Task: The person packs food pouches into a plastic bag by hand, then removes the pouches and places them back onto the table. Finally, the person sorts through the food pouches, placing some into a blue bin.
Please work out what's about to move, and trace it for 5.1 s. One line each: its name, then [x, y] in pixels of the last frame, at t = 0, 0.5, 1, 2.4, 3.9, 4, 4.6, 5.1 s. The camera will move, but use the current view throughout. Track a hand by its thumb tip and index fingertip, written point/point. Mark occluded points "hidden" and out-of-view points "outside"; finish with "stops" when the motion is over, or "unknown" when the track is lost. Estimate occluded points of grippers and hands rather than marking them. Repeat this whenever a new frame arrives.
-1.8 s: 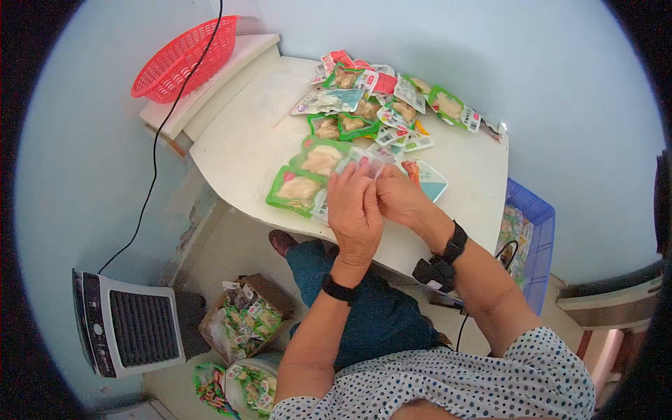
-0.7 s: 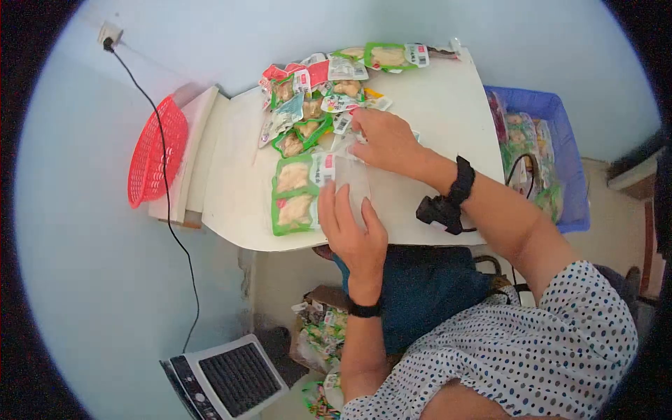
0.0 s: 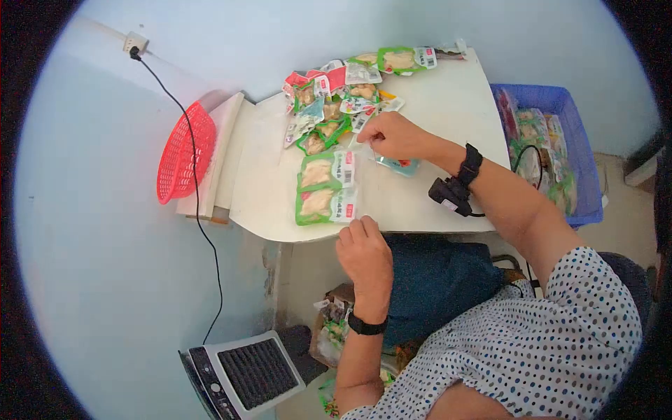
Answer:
clear zip bag packed with green chicken pouches: [328, 187] [327, 209] [420, 305] [438, 285] [430, 311] [429, 304] [440, 287] [462, 222]
left hand: [373, 228]/[369, 229] [330, 245]/[330, 242] [339, 307]/[334, 304] [409, 278]/[403, 278] [399, 305]/[393, 303] [391, 287]/[389, 285] [428, 277]/[429, 274] [417, 261]/[424, 264]
right hand: [375, 143]/[363, 141] [354, 148]/[353, 142] [395, 201]/[396, 204] [430, 237]/[429, 238] [454, 293]/[440, 286] [458, 295]/[444, 289] [458, 279]/[432, 250] [479, 210]/[475, 202]

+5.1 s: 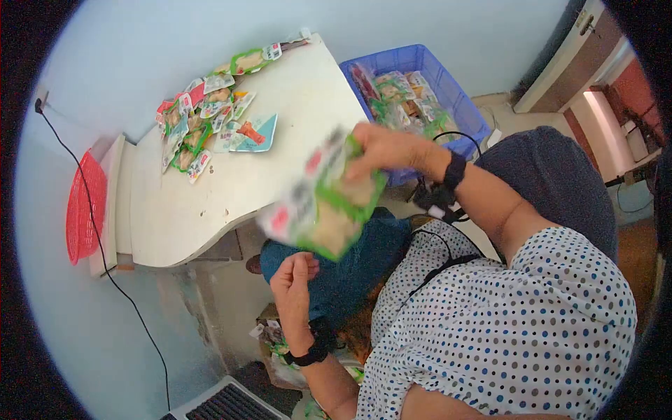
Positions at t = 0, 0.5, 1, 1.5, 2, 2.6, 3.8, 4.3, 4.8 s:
clear zip bag packed with green chicken pouches: [328, 199] [428, 57] [432, 69] [436, 71] [442, 76] [450, 87] stops
left hand: [300, 257]/[312, 259] [260, 191]/[272, 203] [260, 172]/[263, 180] [258, 174]/[261, 183] [255, 178]/[259, 186] [252, 191]/[255, 196] [228, 247]/[226, 241] [167, 231]/[154, 223] [169, 199]/[156, 184]
right hand: [348, 182]/[344, 176] [430, 53]/[427, 58] [434, 69]/[436, 78] [435, 71]/[442, 80] [442, 84]/[450, 92] [447, 115]/[457, 108] [220, 238]/[221, 215] [224, 251]/[198, 215] [231, 252]/[195, 217]

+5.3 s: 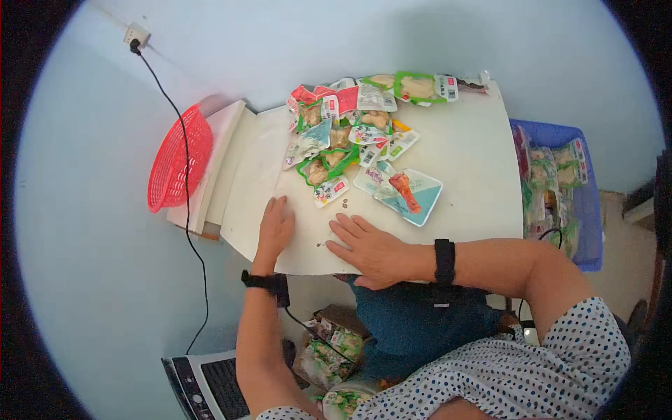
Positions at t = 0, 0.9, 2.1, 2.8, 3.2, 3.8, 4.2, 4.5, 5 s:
clear plastic zip bag: [268, 173] [262, 182] [221, 178] [256, 141] [352, 108] [373, 131] [366, 131] [346, 137] [355, 139]
left hand: [290, 214]/[284, 200] [279, 253]/[272, 237] [221, 204]/[212, 192] [241, 151]/[250, 149] [310, 121]/[324, 105] [330, 126]/[339, 123] [329, 127]/[332, 129] [291, 131]/[298, 127] [309, 134]/[313, 131]
right hand: [359, 280]/[333, 242] [362, 271]/[335, 241] [345, 272]/[341, 244] [336, 218]/[339, 212] [408, 99]/[390, 104] [413, 109]/[398, 95] [416, 91]/[407, 98] [425, 90]/[420, 98] [426, 90]/[415, 101]

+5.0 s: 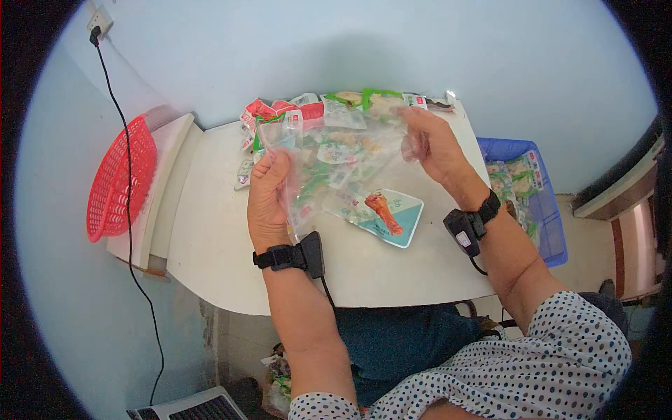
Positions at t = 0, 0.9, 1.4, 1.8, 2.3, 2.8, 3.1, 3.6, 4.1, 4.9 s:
clear plastic zip bag: [331, 160] [355, 156] [309, 155] [208, 165] [200, 159] [257, 169] [249, 168] [245, 183] [241, 197] [218, 184]
left hand: [279, 152]/[284, 150] [293, 160]/[300, 157] [219, 167]/[225, 159] [172, 159]/[167, 153] [183, 150]/[178, 147] [247, 162]/[245, 160] [241, 167]/[242, 162] [229, 164]/[225, 160] [228, 170]/[223, 167] [202, 176]/[199, 175]
right hand: [410, 109]/[393, 120] [431, 96]/[413, 100] [393, 126]/[390, 126] [380, 138]/[377, 137] [368, 154]/[365, 151] [353, 178]/[349, 175] [293, 189]/[271, 184] [279, 206]/[274, 201] [282, 206]/[276, 203] [288, 158]/[281, 148]

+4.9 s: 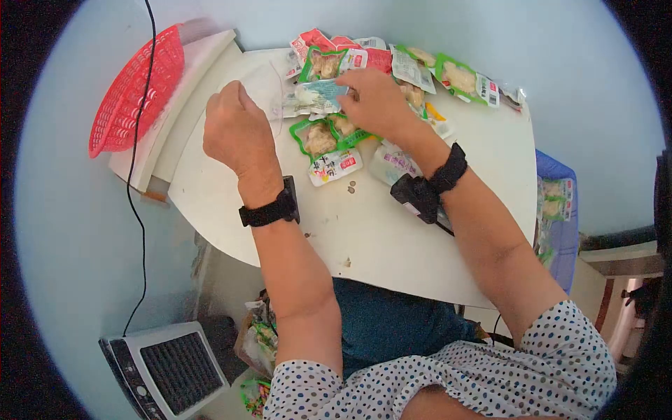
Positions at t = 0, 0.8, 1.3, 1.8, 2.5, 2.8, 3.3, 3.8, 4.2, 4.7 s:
clear plastic zip bag: [257, 103] [253, 102] [264, 103] [269, 100] [285, 109] [288, 109] [300, 117] [297, 105] [275, 138] [288, 137]
teal and white snack pouch: [315, 98] [321, 77] [436, 62] [463, 114] stops
green-edged snack pouch with white label: [364, 100] [364, 100] [364, 100] [365, 84] [366, 59] [336, 80] [337, 138] [325, 91] [285, 150] [308, 141]
left hand: [242, 88]/[237, 87] [236, 92]/[231, 90] [244, 92]/[240, 90] [253, 89]/[248, 87] [273, 87]/[269, 89] [281, 85]/[278, 85] [288, 88]/[284, 88] [284, 82]/[282, 80] [301, 82]/[298, 81] [299, 88]/[294, 89]
right hand: [347, 96]/[341, 83] [363, 67]/[359, 58] [461, 34]/[460, 36] [334, 96]/[359, 82] [380, 44]/[373, 46] [347, 69]/[340, 70] [347, 120]/[343, 115] [339, 88]/[331, 74] [306, 137]/[297, 139] [344, 114]/[358, 99]

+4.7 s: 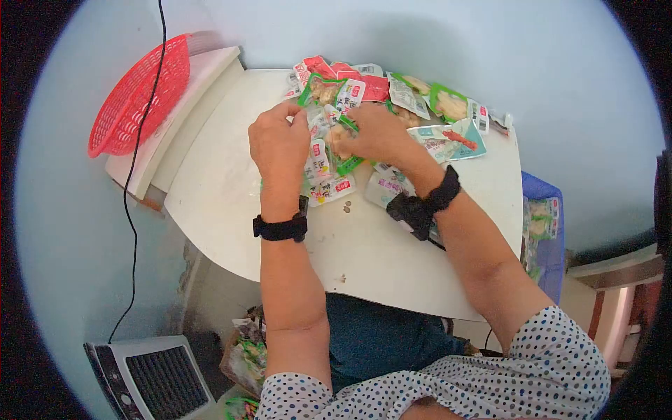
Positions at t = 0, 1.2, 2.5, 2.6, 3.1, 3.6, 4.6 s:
clear plastic zip bag: [289, 157] [275, 157] [286, 151] [285, 152] [281, 154] [280, 154] [272, 153]
green-edged snack pouch with white label: [341, 142] [365, 116] [304, 150] [305, 150] [300, 154] [299, 155] [285, 160]
green-edged snack pouch with white label: [329, 185] [329, 185] [329, 185] [329, 185] [327, 184] [327, 184] [330, 171]
left hand: [302, 111]/[297, 111] [304, 111]/[298, 112] [301, 105]/[296, 107] [296, 104]/[292, 105] [275, 104]/[273, 104] [273, 102]/[272, 103] [259, 103]/[257, 103]
right hand: [341, 138]/[354, 124] [381, 102]/[374, 96] [334, 135]/[335, 124] [335, 154]/[347, 144] [330, 190]/[339, 157] [319, 183]/[324, 130] [338, 206]/[310, 164]

